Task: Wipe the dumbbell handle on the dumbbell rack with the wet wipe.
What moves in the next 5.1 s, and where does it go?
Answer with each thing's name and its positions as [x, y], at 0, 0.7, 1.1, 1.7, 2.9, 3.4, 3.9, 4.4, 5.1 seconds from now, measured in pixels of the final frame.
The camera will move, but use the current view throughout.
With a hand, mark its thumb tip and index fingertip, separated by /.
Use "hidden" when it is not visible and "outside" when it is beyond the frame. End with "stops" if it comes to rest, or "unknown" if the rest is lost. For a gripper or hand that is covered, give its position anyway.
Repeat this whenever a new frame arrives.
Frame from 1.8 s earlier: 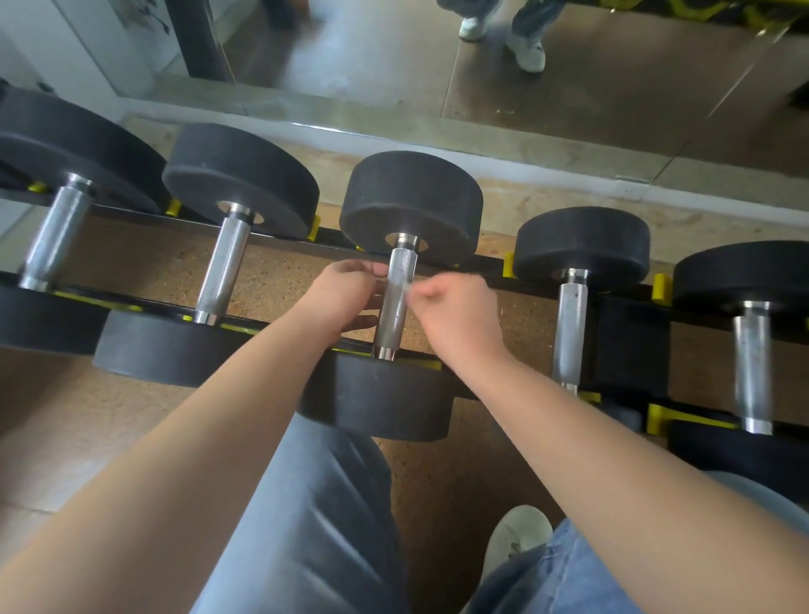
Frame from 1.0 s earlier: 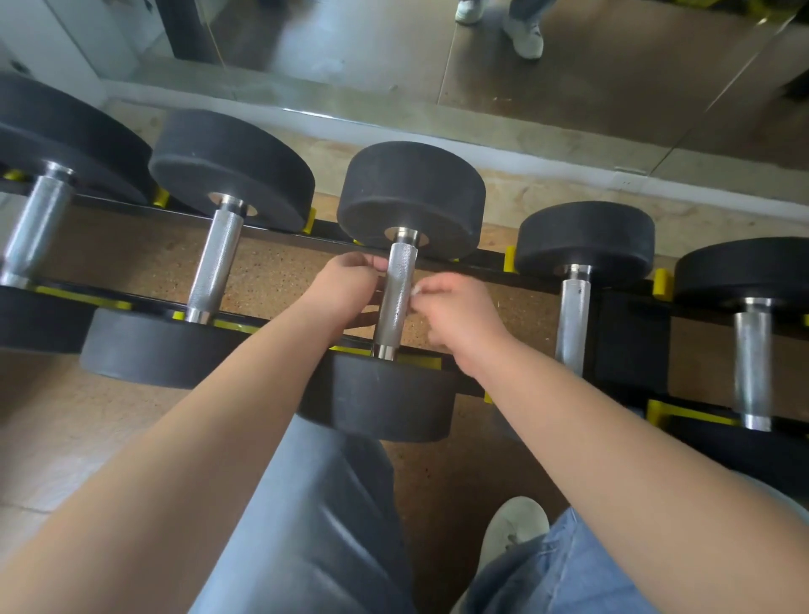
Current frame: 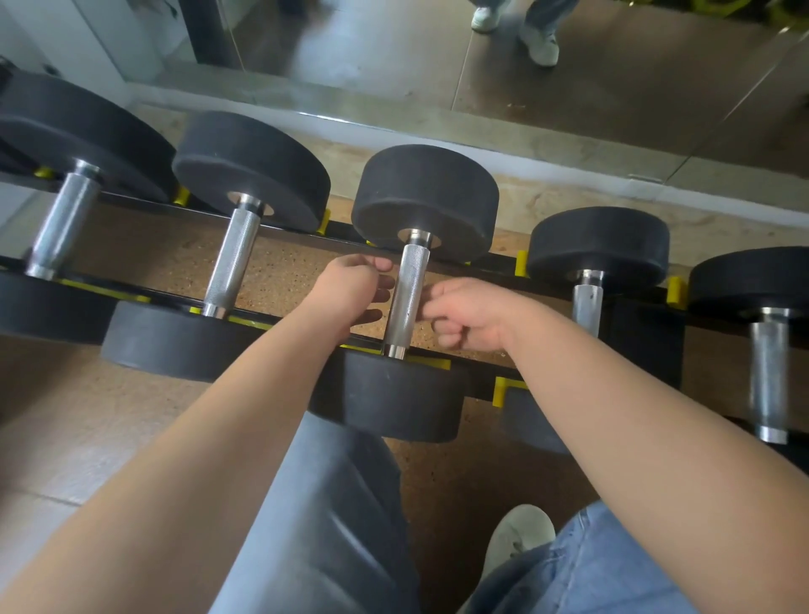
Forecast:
small white wet wipe: [423, 299] hidden hidden [434, 271] [399, 319] [407, 337] [393, 299] [400, 254] [393, 282]
left hand: [367, 279]/[390, 268] [360, 279]/[384, 265] [365, 281]/[388, 268] [394, 258]/[399, 249] [394, 327]/[386, 330] [397, 332]/[393, 329] [391, 296]/[391, 299] [394, 265]/[400, 274] [389, 283]/[395, 285]
right hand: [423, 314]/[416, 309] [423, 293]/[405, 274] [419, 329]/[396, 322] [433, 275]/[425, 264] [424, 266]/[420, 275] [424, 262]/[430, 238] [412, 264]/[408, 271] [401, 257]/[404, 266] [407, 255]/[406, 265]

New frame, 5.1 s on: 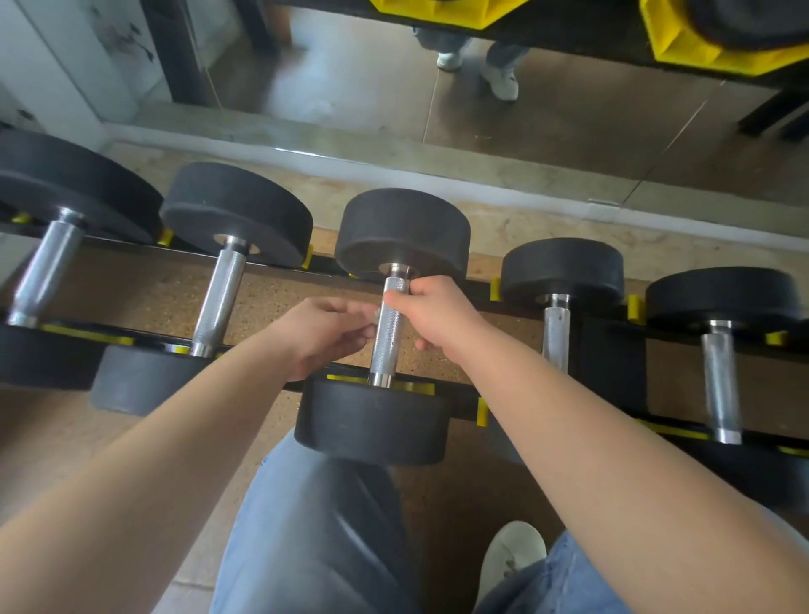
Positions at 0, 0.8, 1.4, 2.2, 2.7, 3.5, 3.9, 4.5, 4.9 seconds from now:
small white wet wipe: [377, 313] hidden hidden hidden hidden [379, 292] [375, 324] hidden hidden
left hand: [373, 315]/[379, 316] [382, 292]/[390, 297] [368, 370]/[379, 375] [379, 310]/[389, 310] [385, 328]/[397, 328] [372, 285]/[375, 279] [367, 323]/[370, 327] [389, 344]/[392, 344] [399, 329]/[397, 338]
right hand: [389, 288]/[388, 297] [413, 322]/[410, 338] [417, 339]/[409, 340] [420, 340]/[408, 343] [420, 341]/[405, 348] [424, 336]/[407, 345] [420, 346]/[405, 354] [420, 349]/[404, 355] [427, 338]/[411, 344]

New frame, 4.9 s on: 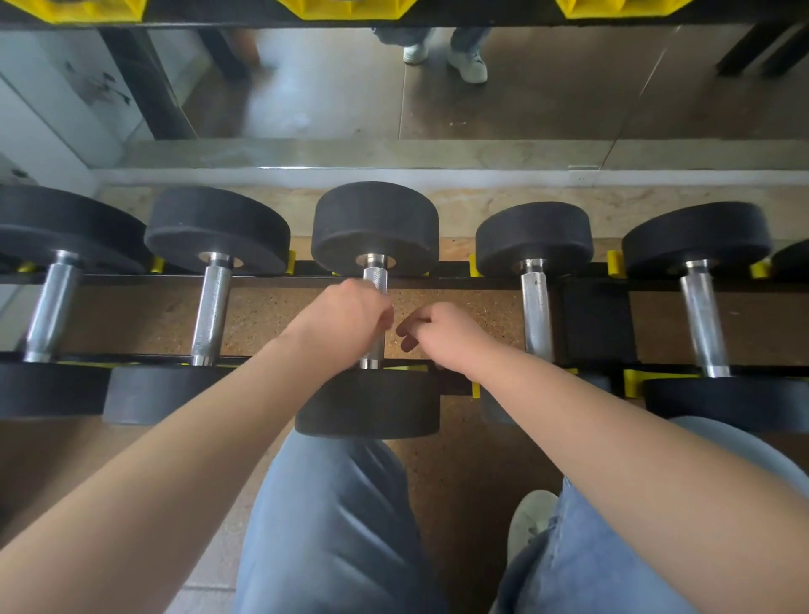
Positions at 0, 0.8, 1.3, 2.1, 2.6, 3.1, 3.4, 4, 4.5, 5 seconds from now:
small white wet wipe: hidden [371, 301] [365, 303] [355, 307] [236, 295] [210, 294] [205, 287] [194, 269] [200, 280] [237, 281]
left hand: [381, 315]/[381, 324] [356, 291]/[359, 286] [347, 296]/[362, 289] [334, 301]/[351, 289] [171, 290]/[193, 279] [193, 315]/[209, 279] [188, 334]/[209, 281] [165, 341]/[205, 283] [177, 345]/[206, 286] [176, 339]/[204, 284]
right hand: [410, 320]/[397, 328] [369, 303]/[366, 293] [375, 304]/[380, 311] [353, 330]/[353, 339] [232, 290]/[226, 280] [208, 291]/[212, 304] [202, 283]/[203, 278] [195, 267]/[195, 268] [198, 275]/[196, 272] [222, 274]/[217, 269]

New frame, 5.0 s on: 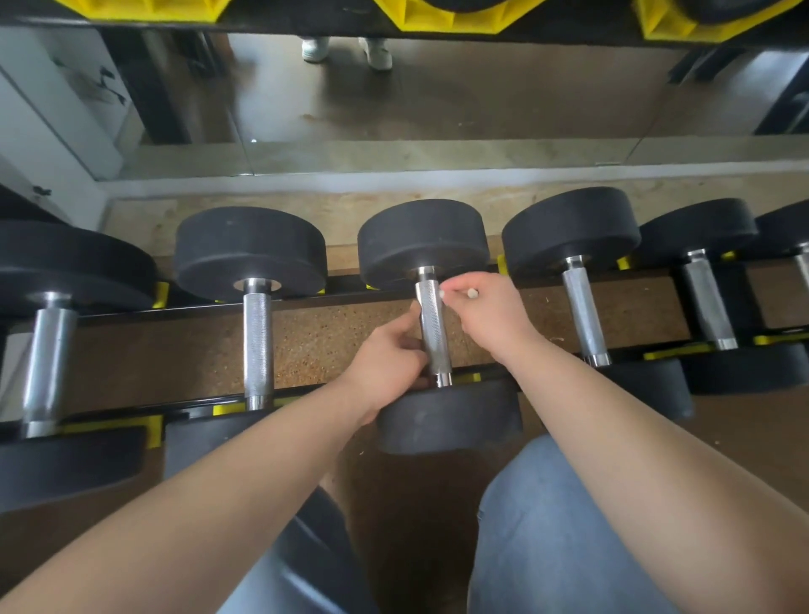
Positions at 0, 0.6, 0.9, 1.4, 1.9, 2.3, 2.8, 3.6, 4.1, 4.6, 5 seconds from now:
small white wet wipe: [463, 294] hidden hidden hidden hidden hidden [468, 290] [450, 337] [434, 324] [432, 314] [431, 306]
left hand: [421, 359]/[423, 300] [417, 333]/[425, 303] [411, 329]/[429, 304] [400, 329]/[419, 303] [413, 329]/[424, 315] [413, 338]/[429, 326] [411, 329]/[426, 313] [407, 334]/[427, 314] [395, 330]/[424, 317] [393, 336]/[422, 319] [404, 324]/[422, 311]
right hand: [443, 288]/[435, 283] [444, 329]/[440, 328] [442, 312]/[430, 305] [442, 316]/[425, 306] [448, 338]/[430, 334] [443, 308]/[440, 299] [439, 291]/[438, 291] [427, 344]/[425, 352] [427, 323]/[428, 345] [423, 304]/[419, 322] [429, 300]/[432, 323]

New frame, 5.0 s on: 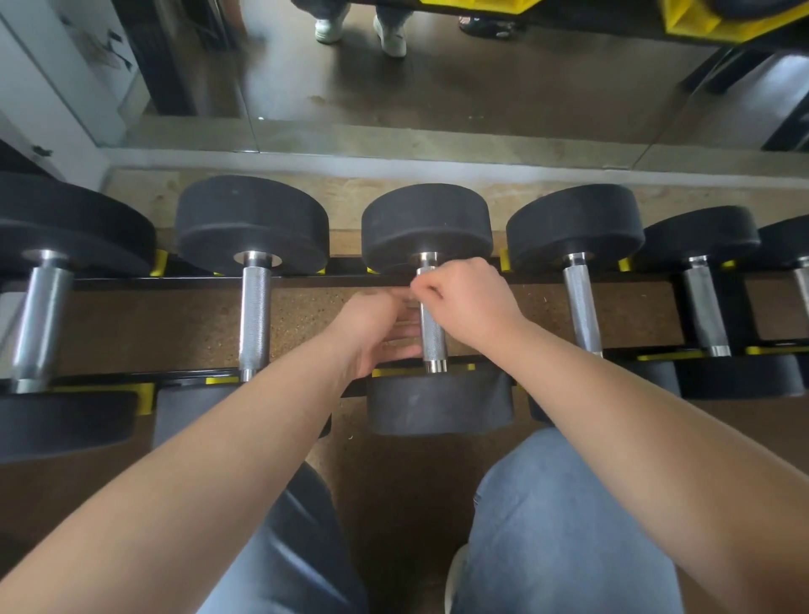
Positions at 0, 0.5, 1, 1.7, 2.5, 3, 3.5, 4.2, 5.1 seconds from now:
small white wet wipe: [431, 291] [430, 281] [427, 274] [418, 275] hidden hidden hidden hidden [419, 356]
left hand: [403, 308]/[422, 297] [433, 287]/[428, 285] [426, 269]/[425, 270] [413, 274]/[418, 271] [412, 303]/[418, 302] [416, 298]/[425, 296] [426, 316]/[440, 316] [415, 296]/[426, 295] [419, 347]/[415, 347]
right hand: [430, 286]/[432, 309] [438, 280]/[432, 268] [443, 282]/[427, 265] [442, 286]/[435, 266] [448, 291]/[436, 271] [454, 294]/[440, 273] [461, 299]/[443, 271] stops

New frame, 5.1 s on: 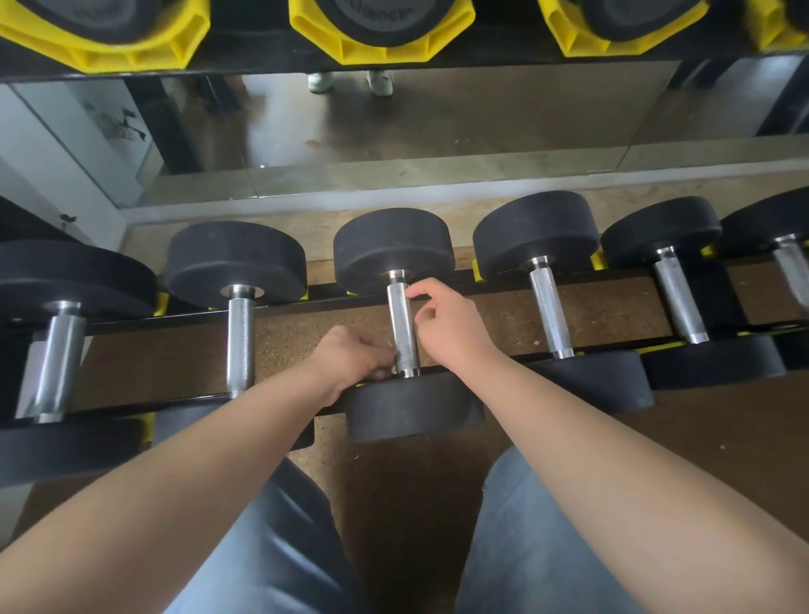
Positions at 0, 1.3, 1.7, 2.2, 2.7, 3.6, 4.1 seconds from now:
small white wet wipe: [394, 367] [403, 285] [412, 330] [409, 293] [405, 306] [393, 305] [391, 312]
left hand: [394, 359]/[390, 359] [395, 283]/[399, 285] [405, 333]/[410, 333] [399, 288]/[407, 293] [392, 310]/[396, 314] stops

